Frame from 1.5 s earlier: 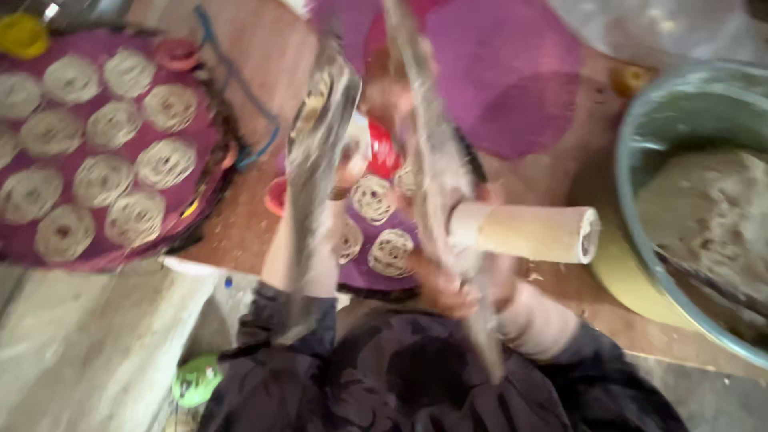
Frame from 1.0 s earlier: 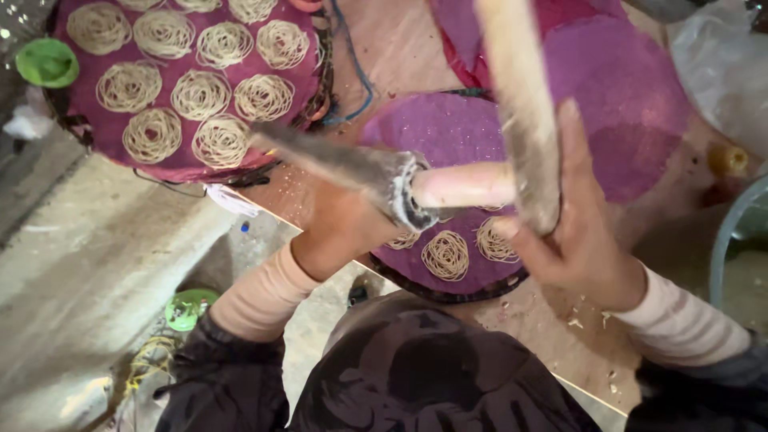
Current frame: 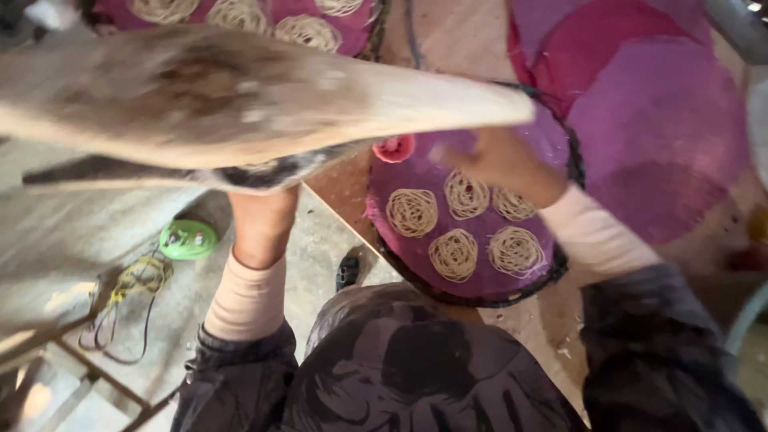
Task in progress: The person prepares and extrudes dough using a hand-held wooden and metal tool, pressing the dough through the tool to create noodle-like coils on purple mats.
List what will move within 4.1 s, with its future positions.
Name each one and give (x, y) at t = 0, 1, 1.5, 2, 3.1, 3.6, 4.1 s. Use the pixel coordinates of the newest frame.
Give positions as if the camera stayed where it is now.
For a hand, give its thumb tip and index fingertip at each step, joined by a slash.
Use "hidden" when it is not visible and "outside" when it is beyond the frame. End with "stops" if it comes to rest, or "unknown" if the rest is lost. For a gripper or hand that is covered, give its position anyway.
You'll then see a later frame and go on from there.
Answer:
wooden press plunger with pale cylinder: (216, 96) (199, 208) (511, 87) (474, 93) (433, 145) (410, 152) (393, 142)
dough press barrel with dark wooden handles: (258, 175) (228, 265) (434, 132) (417, 143) (403, 183) (385, 191) (288, 150)
left hand: (297, 151)/(286, 138) (278, 222)/(254, 201) (395, 176)/(393, 99) unknown

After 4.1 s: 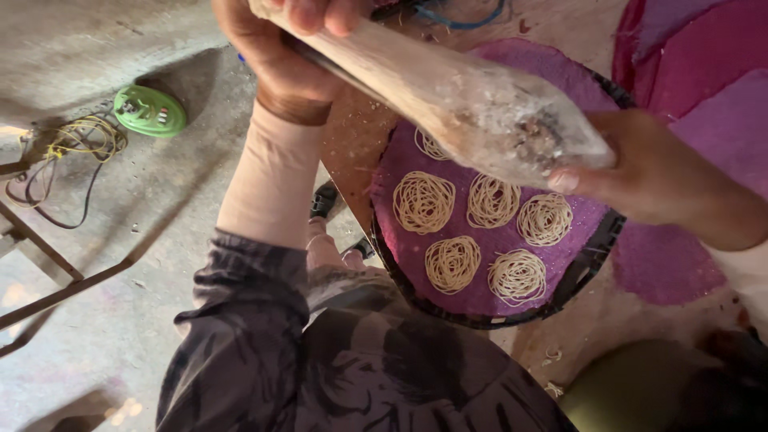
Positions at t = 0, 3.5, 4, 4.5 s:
wooden press plunger with pale cylinder: (486, 114) (580, 108) (569, 121) (586, 112)
dough press barrel with dark wooden handles: (354, 82) (450, 50) (525, 150) (530, 123)
left hand: outside/(279, 14) outside outside/(419, 9) outside/(532, 3)
right hand: (560, 174)/(560, 156) (626, 159)/(642, 174) (615, 170)/(638, 198) (637, 171)/(618, 164)

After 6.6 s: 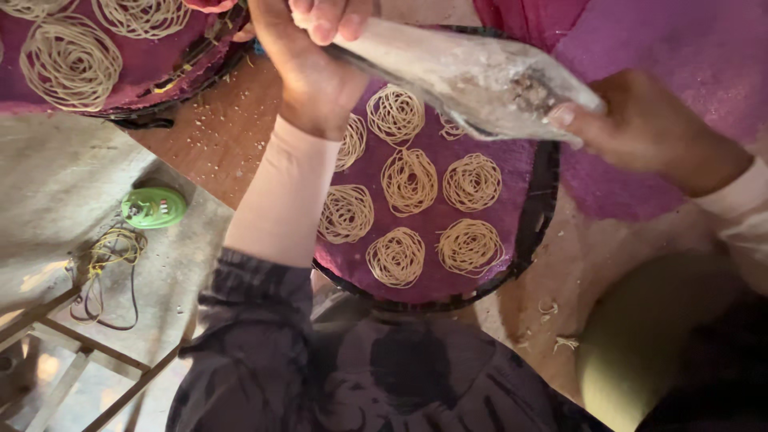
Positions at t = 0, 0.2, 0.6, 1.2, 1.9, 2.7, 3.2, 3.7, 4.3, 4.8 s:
wooden press plunger with pale cylinder: (492, 82) (504, 97) (496, 78) (504, 84) (527, 99) (515, 49) (130, 206) (134, 259) (149, 244) (145, 238)
dough press barrel with dark wooden handles: (462, 124) (475, 135) (364, 59) (389, 62) (415, 68) (472, 96) (215, 216) (199, 267) (211, 249) (205, 248)
left hand: outside/(299, 20) outside/(322, 34) outside/(297, 15) outside/(337, 12) (498, 90)/(508, 82) (476, 94)/(477, 39) (211, 182)/(176, 162) (199, 227)/(160, 214) (209, 217)/(163, 207) (210, 217)/(164, 206)
right hand: (570, 117)/(584, 132) (588, 127)/(610, 154) (566, 113)/(583, 123) (566, 121)/(584, 118) (579, 131)/(576, 115) (586, 102)/(575, 129) (445, 86)/(443, 83) (432, 106)/(411, 91) (429, 110)/(405, 95) (448, 106)/(424, 97)

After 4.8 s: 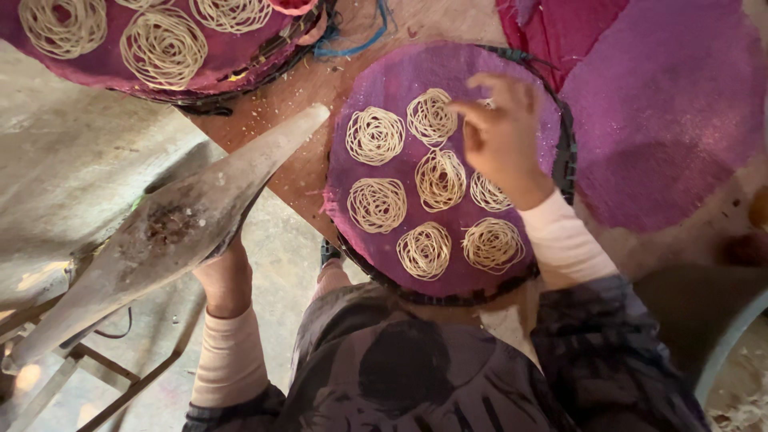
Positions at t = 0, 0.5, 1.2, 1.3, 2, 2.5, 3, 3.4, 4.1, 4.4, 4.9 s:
wooden press plunger with pale cylinder: (174, 224) (142, 196) (145, 177) (141, 181) (144, 197) (133, 220) (154, 214) (150, 217) (408, 154) (527, 155) (647, 271)
dough press barrel with dark wooden handles: (228, 238) (206, 210) (211, 201) (204, 203) (205, 221) (209, 225) (212, 230) (208, 233) (272, 143) (464, 162) (460, 213)
round woven tray with purple mat: (448, 172) (448, 172) (486, 189) (496, 199) (502, 186) (505, 179) (501, 177) (501, 177) (485, 179) stops
left hand: (235, 209)/(194, 195) (211, 186)/(193, 170) (224, 172)/(191, 147) (220, 170)/(189, 147) (210, 181)/(188, 160) (202, 195)/(180, 180) (217, 190)/(195, 174) (217, 190)/(195, 178) (436, 146)/(443, 130) (479, 141)/(492, 129) (461, 243)/(488, 213)
right hand: (472, 115)/(449, 104) (518, 297)/(519, 280) (530, 277)/(537, 258) (553, 276)/(566, 254) unknown

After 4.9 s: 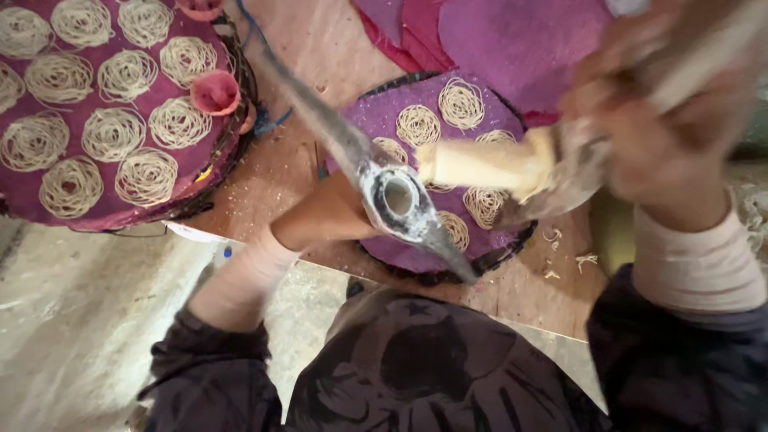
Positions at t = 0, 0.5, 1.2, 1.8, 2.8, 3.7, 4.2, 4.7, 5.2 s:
wooden press plunger with pale cylinder: (564, 162) (500, 137) (430, 200) (449, 182) (468, 228) (505, 90) (422, 13) (438, 36) (438, 59)
dough press barrel with dark wooden handles: (396, 200) (381, 195) (290, 201) (359, 232) (343, 167) (379, 69) (393, 115) (392, 150) (398, 163)
left hand: (410, 223)/(418, 189) (435, 213)/(436, 178) (321, 213)/(336, 208) (369, 197)/(385, 163) (389, 191)/(376, 168) (403, 63)/(416, 28) (370, 63)/(379, 37) (367, 77)/(380, 53) (360, 84)/(380, 57)
right hand: (657, 72)/(647, 55) (580, 118)/(566, 116) (492, 213)/(507, 163) (480, 211)/(488, 177) (483, 269)/(505, 201) outside outside outside outside

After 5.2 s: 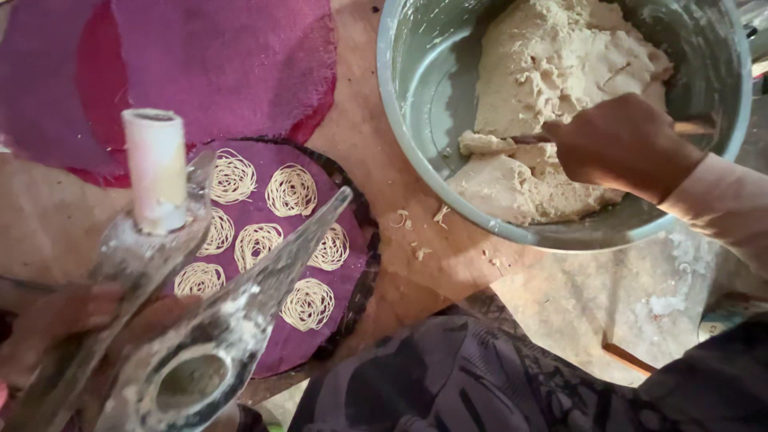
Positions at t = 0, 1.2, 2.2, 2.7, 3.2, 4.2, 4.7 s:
wooden press plunger with pale cylinder: (150, 240) (72, 253) (282, 344) (192, 341) (165, 354) (170, 312) (169, 380)
dough press barrel with dark wooden handles: (192, 374) (183, 269) (72, 350) (164, 425) (203, 387) (149, 431) (197, 414)
long dark dough spatula: (552, 136) (397, 293) (504, 289) hidden hidden hidden hidden
left hand: (66, 361)/(73, 304) (178, 248)/(126, 248) (97, 276)/(42, 292) (207, 397)/(155, 399) (229, 371)/(205, 367) outside outside
right hand: (572, 138)/(579, 132) (453, 359)/(443, 339) (285, 329)/(278, 301) (222, 384)/(155, 290) (226, 398)/(160, 325) (196, 308)/(234, 288) (212, 297)/(244, 255)

